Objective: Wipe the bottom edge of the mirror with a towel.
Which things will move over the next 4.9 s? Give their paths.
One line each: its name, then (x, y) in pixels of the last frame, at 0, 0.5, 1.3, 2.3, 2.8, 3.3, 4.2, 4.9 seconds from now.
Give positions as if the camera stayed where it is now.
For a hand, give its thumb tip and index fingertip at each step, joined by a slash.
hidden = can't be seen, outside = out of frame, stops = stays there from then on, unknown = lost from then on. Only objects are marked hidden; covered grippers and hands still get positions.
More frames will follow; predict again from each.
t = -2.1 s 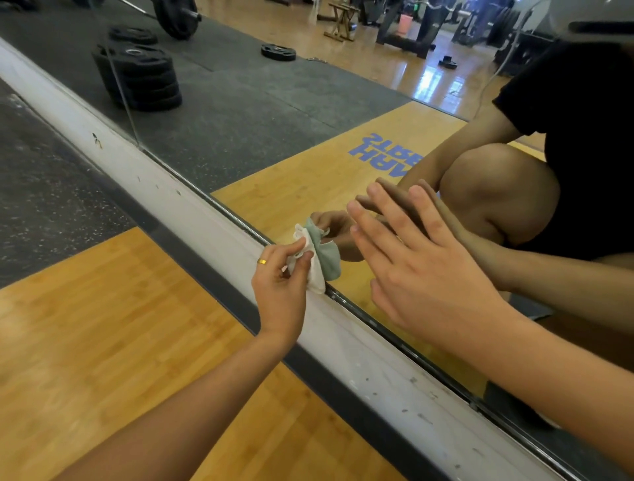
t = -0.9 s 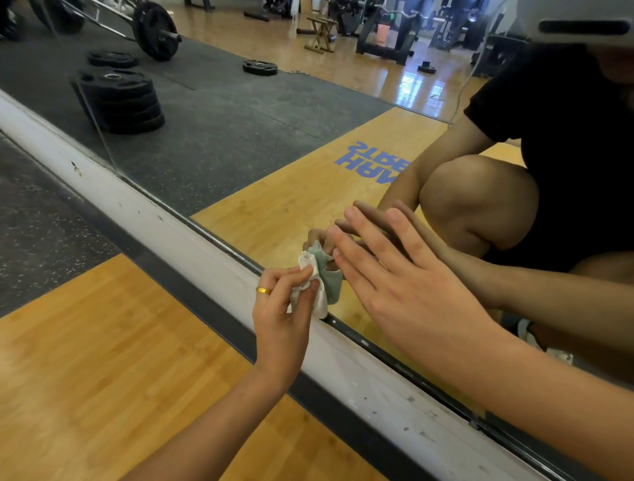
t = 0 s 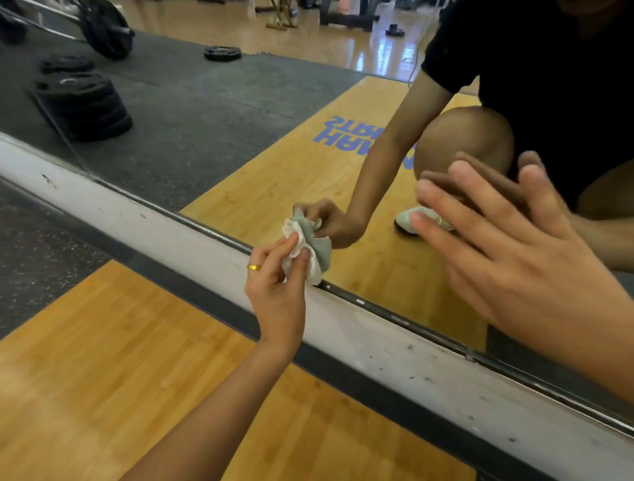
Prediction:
small white towel: (302, 253) (332, 235) (331, 259) (359, 256) (354, 277) (352, 271) (391, 304) (412, 304)
left hand: (304, 252)/(295, 234) (329, 238)/(327, 220) (325, 260)/(316, 232) (350, 262)/(344, 235) (351, 281)/(345, 255) (358, 272)/(347, 236) (393, 301)/(366, 279) (408, 300)/(386, 277)
right hand: (456, 240)/(428, 192) (448, 237)/(429, 194) (452, 239)/(426, 199) (453, 238)/(427, 199) (452, 240)/(422, 203) (477, 242)/(433, 198) (477, 266)/(442, 220) (518, 254)/(485, 209)

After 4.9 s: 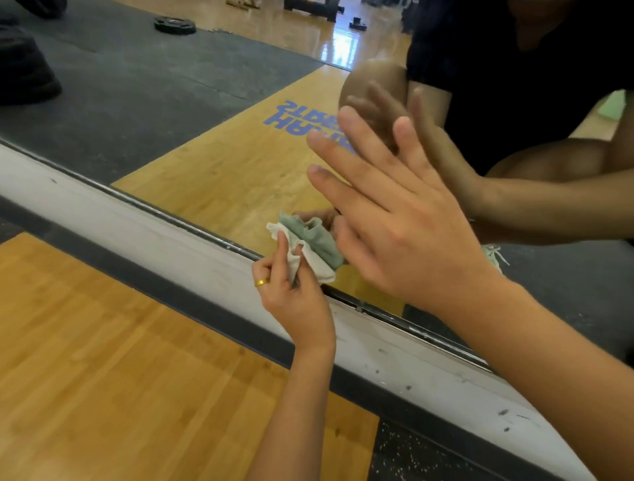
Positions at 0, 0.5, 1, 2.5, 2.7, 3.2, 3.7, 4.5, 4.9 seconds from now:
small white towel: (302, 257) (308, 261) (348, 276) (372, 293) (381, 298) (452, 310) (451, 316) (476, 332) (455, 328)
left hand: (300, 254)/(279, 232) (308, 254)/(287, 238) (351, 269)/(337, 249) (374, 287)/(368, 275) (384, 292)/(375, 277) (451, 317)/(445, 294) (408, 324)/(434, 306) (418, 282)/(445, 259) (420, 285)/(452, 262)
right hand: (353, 193)/(327, 154) (498, 258)/(514, 206) (487, 245)/(491, 201) (491, 246)/(493, 198) (537, 266)/(543, 214) (572, 287)/(611, 238) (428, 373)/(437, 341) (469, 340)/(485, 342) (460, 342)/(469, 340)

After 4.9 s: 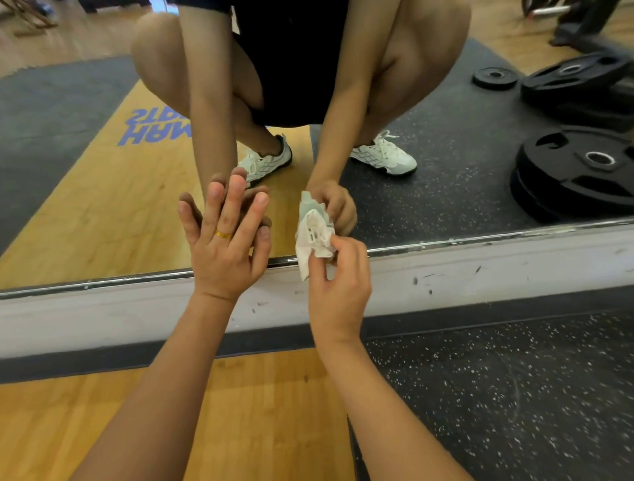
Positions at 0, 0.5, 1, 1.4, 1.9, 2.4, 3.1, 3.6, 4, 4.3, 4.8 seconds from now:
small white towel: (313, 239) (319, 235) (347, 229) (360, 227) (358, 245) (388, 240) (478, 231) (478, 213) (478, 217) (499, 208) (519, 205)
left hand: (261, 220)/(257, 185) (260, 220)/(256, 185) (259, 219)/(256, 185) (258, 219)/(256, 183) (258, 220)/(255, 185) (259, 219)/(255, 183) (347, 222)/(364, 189) stops
right hand: (321, 248)/(331, 242) (317, 248)/(320, 223) (345, 241)/(355, 220) (344, 229)/(381, 215) (351, 246)/(377, 234) (380, 241)/(404, 230) (469, 232)/(500, 226) (469, 217)/(493, 209) (473, 222)/(499, 213) (488, 212)/(519, 201) (519, 203)/(549, 199)

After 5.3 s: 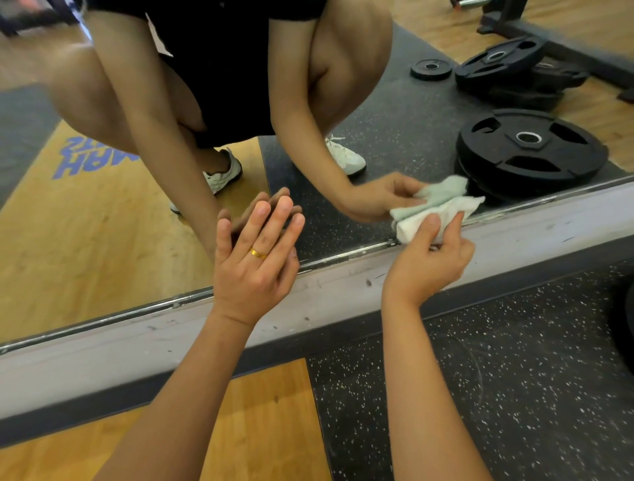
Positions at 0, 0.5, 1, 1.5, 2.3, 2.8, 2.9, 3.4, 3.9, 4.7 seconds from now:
small white towel: (439, 216) (449, 217) (466, 204) (499, 182) (507, 195) (477, 217) (476, 220) (474, 228) (562, 175) (546, 202)
left hand: (283, 239)/(290, 206) (313, 252)/(330, 219) (395, 220)/(411, 165) (383, 216)/(412, 168) (384, 212)/(411, 169) (379, 212)/(406, 170) (379, 212)/(406, 171) (389, 223)/(410, 187) (489, 190)/(528, 149) (494, 182)/(520, 145)
right hand: (436, 216)/(460, 209) (448, 215)/(471, 209) (465, 202)/(487, 194) (506, 178)/(534, 167) (516, 191)/(530, 185) (484, 212)/(501, 203) (483, 217)/(503, 208) (480, 227)/(500, 216) (575, 174)/(599, 167) (553, 195)/(567, 186)

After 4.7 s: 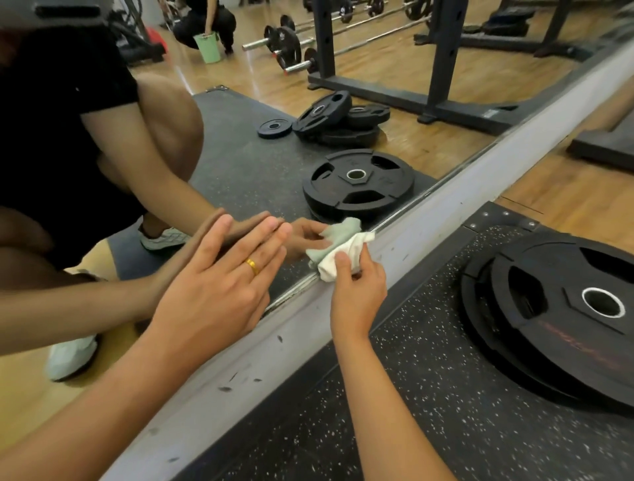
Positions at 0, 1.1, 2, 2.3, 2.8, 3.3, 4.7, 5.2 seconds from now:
small white towel: (345, 255) (360, 217) (363, 244) (375, 236) (406, 209) (409, 204) (427, 178) (445, 161)
left hand: (265, 271)/(276, 229) (269, 267)/(276, 235) (284, 278)/(293, 243) (365, 221)/(379, 188) (356, 203)/(375, 169) (360, 205)/(373, 170) (366, 207)/(370, 180) (399, 210)/(397, 183)
right hand: (345, 249)/(357, 234) (363, 219)/(381, 203) (364, 241)/(374, 232) (371, 233)/(381, 223) (408, 205)/(413, 194) (410, 203)/(418, 189) (423, 175)/(435, 160) (442, 160)/(449, 153)

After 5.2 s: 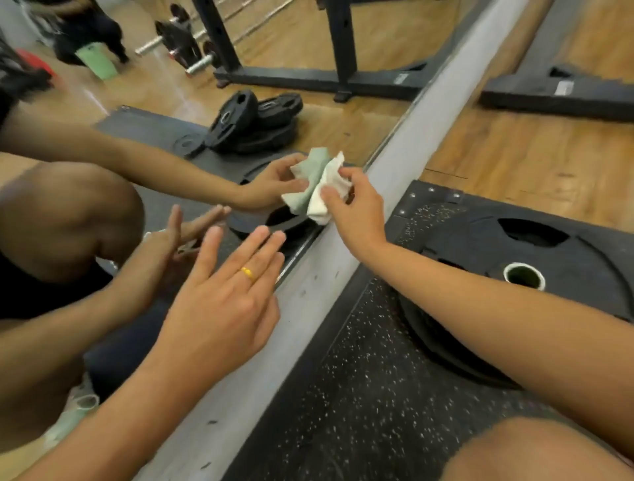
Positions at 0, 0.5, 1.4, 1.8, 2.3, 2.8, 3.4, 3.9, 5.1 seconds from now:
small white towel: (329, 188) (328, 187) (339, 191) (347, 189) (331, 208) (332, 206) (346, 196) (363, 147) (376, 180)
left hand: (269, 288)/(266, 248) (284, 222)/(286, 177) (287, 211)/(289, 174) (288, 208)/(290, 171) (288, 207)/(289, 172) (287, 209)/(290, 173) (328, 203)/(332, 177) (338, 150)/(341, 114) (338, 152)/(343, 113)
right hand: (325, 190)/(332, 177) (326, 188)/(331, 186) (336, 193)/(341, 181) (344, 192)/(357, 164) (334, 210)/(336, 180) (331, 207)/(341, 173) (350, 201)/(346, 169) (369, 143)/(378, 114) (381, 178)/(376, 153)

